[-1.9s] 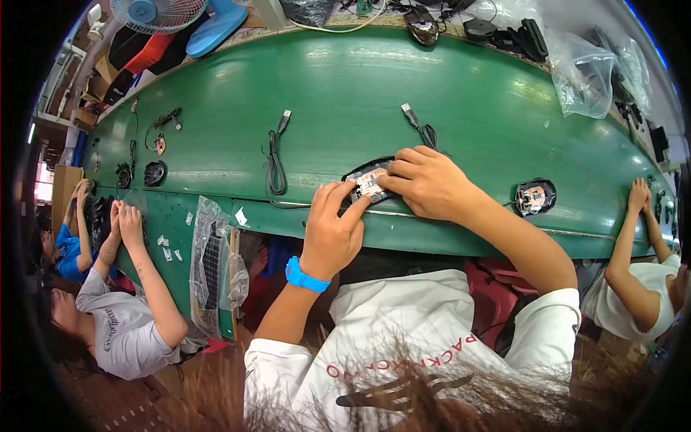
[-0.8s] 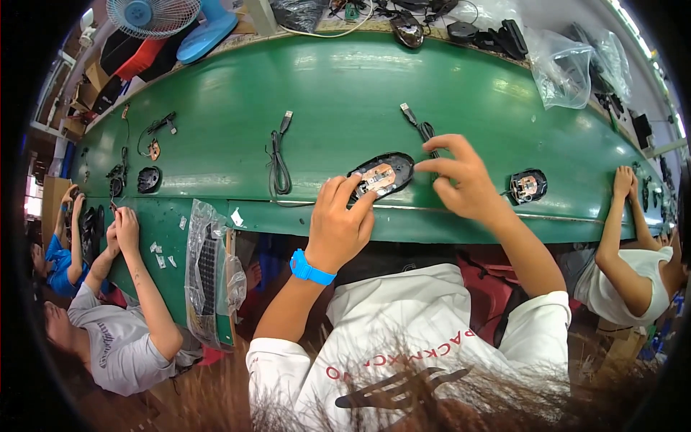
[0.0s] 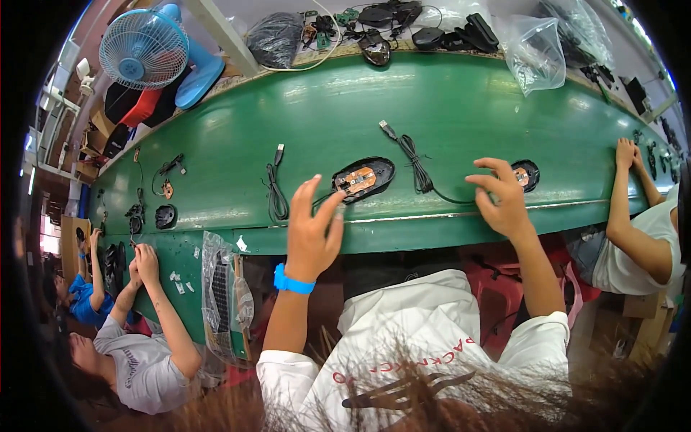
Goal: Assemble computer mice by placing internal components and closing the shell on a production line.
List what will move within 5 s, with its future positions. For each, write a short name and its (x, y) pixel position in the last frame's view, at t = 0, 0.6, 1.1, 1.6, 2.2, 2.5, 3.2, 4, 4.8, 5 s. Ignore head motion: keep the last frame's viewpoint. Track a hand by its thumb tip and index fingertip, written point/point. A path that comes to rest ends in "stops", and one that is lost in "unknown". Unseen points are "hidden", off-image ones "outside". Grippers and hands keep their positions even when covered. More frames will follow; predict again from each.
small clear plastic lens: hidden hidden hidden (541, 103) (555, 132) (552, 135) (530, 125) (493, 111) (476, 141) (476, 141)
left hand: (335, 215)/(340, 195) (260, 211)/(254, 197) (258, 216)/(252, 205) (259, 201)/(253, 192) (269, 206)/(267, 201) (267, 207)/(266, 202) (265, 209)/(265, 204) (279, 140)/(276, 132) (267, 141)/(255, 124) (267, 144)/(257, 127)
right hand: (482, 191)/(473, 179) (534, 116)/(533, 101) (515, 86)/(513, 84) (533, 105)/(535, 104) (550, 129)/(546, 125) (549, 135)/(544, 132) (549, 136)/(543, 134) (486, 112)/(480, 102) (487, 134)/(488, 121) (481, 150)/(480, 135)

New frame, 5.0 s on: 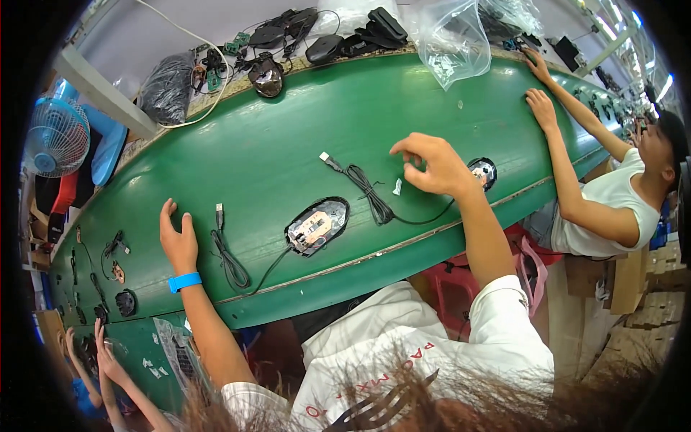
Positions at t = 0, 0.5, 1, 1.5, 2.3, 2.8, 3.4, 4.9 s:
small clear plastic lens: (397, 187) (392, 149) (393, 149) (408, 138) (389, 148) (388, 143) (387, 151) (290, 158)
black mouse bottom shell: (125, 302) (125, 302) (125, 302) (125, 302) (125, 302) (125, 302) (125, 302) (188, 266)
left hand: (183, 215)/(168, 199) (185, 217)/(177, 203) (191, 220)/(187, 209) (189, 221)/(186, 208) unknown
right hand: (402, 168)/(398, 153) (407, 155)/(399, 144) (408, 148)/(401, 142) (410, 137)/(414, 136) (401, 145)/(409, 143) (394, 147)/(400, 142) (392, 148)/(402, 147) (297, 155)/(287, 142)

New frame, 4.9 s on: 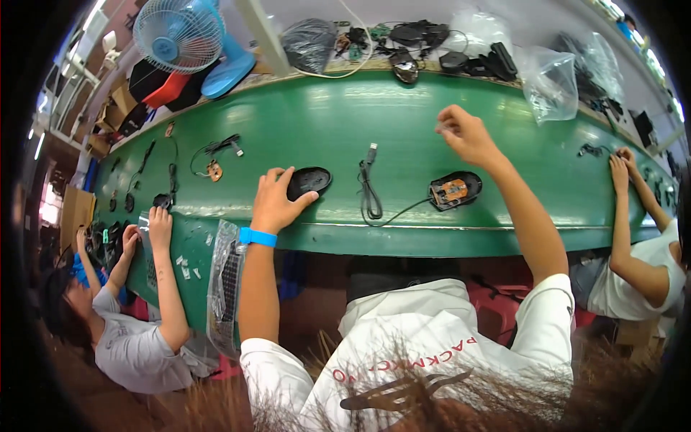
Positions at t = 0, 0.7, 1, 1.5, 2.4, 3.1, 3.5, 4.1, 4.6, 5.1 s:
small clear plastic lens: (441, 127) (450, 141) (450, 147) (358, 169) (331, 185) (331, 185) (331, 185) (331, 185) (331, 185) hidden
black mouse bottom shell: (308, 184) (317, 182) (321, 181) (316, 185) (317, 182) (329, 190) stops
orange circuit board with USB cable: (214, 171) (214, 171) (214, 171) (214, 171) (214, 171) (232, 172) (275, 180) (291, 181) (333, 168) (336, 182)
right hand: (441, 130)/(435, 118) (453, 147)/(448, 139) (456, 152)/(454, 145) (368, 168)/(365, 163) (416, 156)/(414, 152) (480, 151)/(478, 147) (294, 193)/(296, 175) (299, 194)/(299, 180) (345, 182)/(347, 172) (347, 194)/(349, 186)

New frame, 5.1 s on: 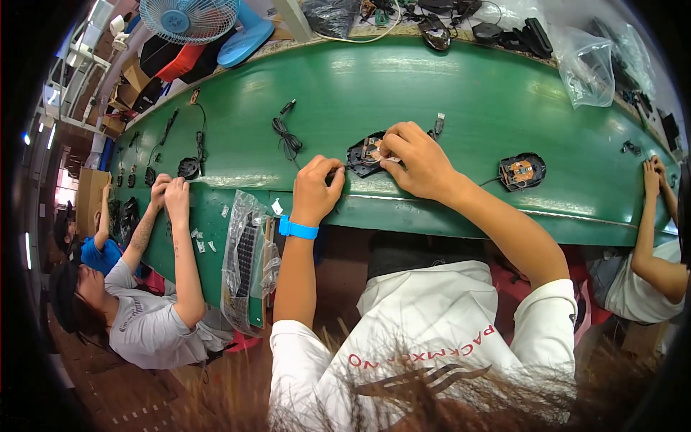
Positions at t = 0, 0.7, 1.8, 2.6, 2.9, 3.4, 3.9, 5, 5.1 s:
black mouse bottom shell: (374, 154) (374, 154) (377, 155) (390, 152) (394, 153) (404, 152) (410, 152) stops
orange circuit board with USB cable: (374, 149) (380, 141) (375, 151) (389, 155) (391, 155) (402, 154) (407, 154) (412, 155) (413, 154)
left hand: (342, 169)/(340, 166) (348, 170)/(348, 162) (379, 184)/(378, 165) (375, 194)/(383, 175) (373, 186)/(385, 165) (382, 187)/(397, 166) (387, 185)/(401, 164) (394, 179)/(412, 162) (397, 178)/(413, 163)
right hand: (386, 162)/(389, 154) (398, 147)/(394, 140) (396, 159)/(386, 154) (415, 164)/(394, 162) (413, 166)/(397, 162) (431, 163)/(414, 158) (439, 165)/(415, 152) (438, 175)/(419, 167) (438, 176)/(421, 167)

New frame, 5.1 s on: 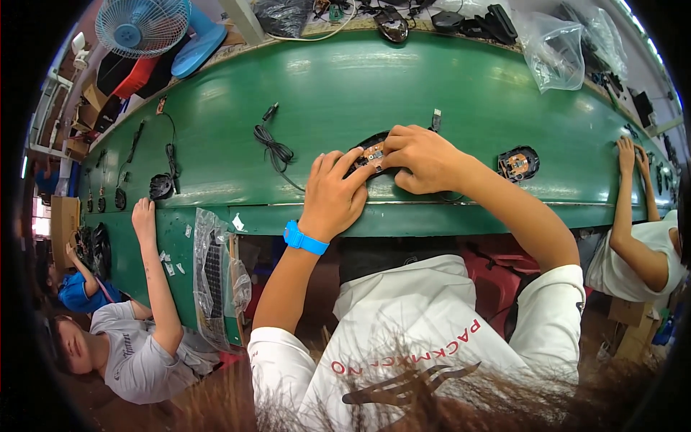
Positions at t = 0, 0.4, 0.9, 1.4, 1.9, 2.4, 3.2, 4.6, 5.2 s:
black mouse bottom shell: (376, 153) (379, 154) (384, 152) (389, 154) (397, 155) (421, 152) stops
orange circuit board with USB cable: (374, 156) (376, 156) (378, 155) (384, 156) (392, 157) (417, 154) stops
left hand: (359, 182)/(374, 164) (365, 181)/(376, 165) (368, 180)/(377, 165) (372, 181)/(382, 163) (369, 185)/(384, 164) (324, 199)/(313, 176) (309, 207)/(293, 181) (310, 206)/(303, 184) (309, 204)/(302, 184)
right hand: (402, 175)/(383, 167) (404, 179)/(386, 167) (388, 187)/(389, 173) (397, 180)/(395, 168) (378, 271)/(374, 266) (360, 221)/(358, 211) (435, 184)/(437, 177) (407, 175)/(408, 172) (372, 211)/(373, 209)

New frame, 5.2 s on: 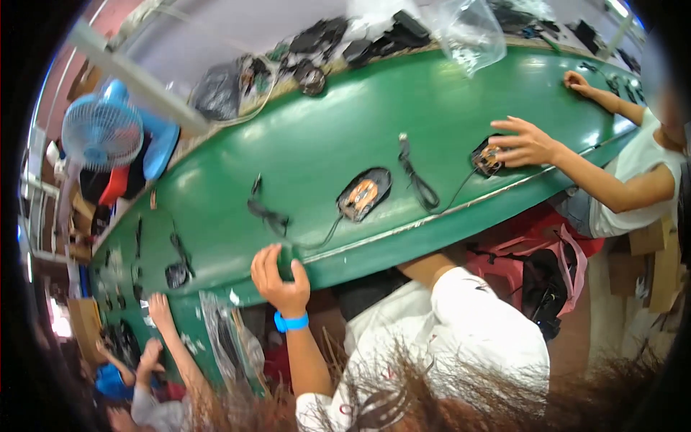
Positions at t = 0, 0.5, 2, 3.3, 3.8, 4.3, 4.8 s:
left hand: (290, 263)/(278, 247) (358, 308)/(362, 298) (346, 296)/(360, 296) (272, 270)/(275, 267) (277, 261)/(279, 256) (255, 270)/(268, 269) (190, 276)/(168, 259)
right hand: (354, 249)/(356, 246) (432, 277)/(437, 304) (430, 273)/(428, 301) (447, 110)/(444, 100) (466, 74)/(465, 62) (472, 71)/(471, 64) (472, 64)/(470, 57)

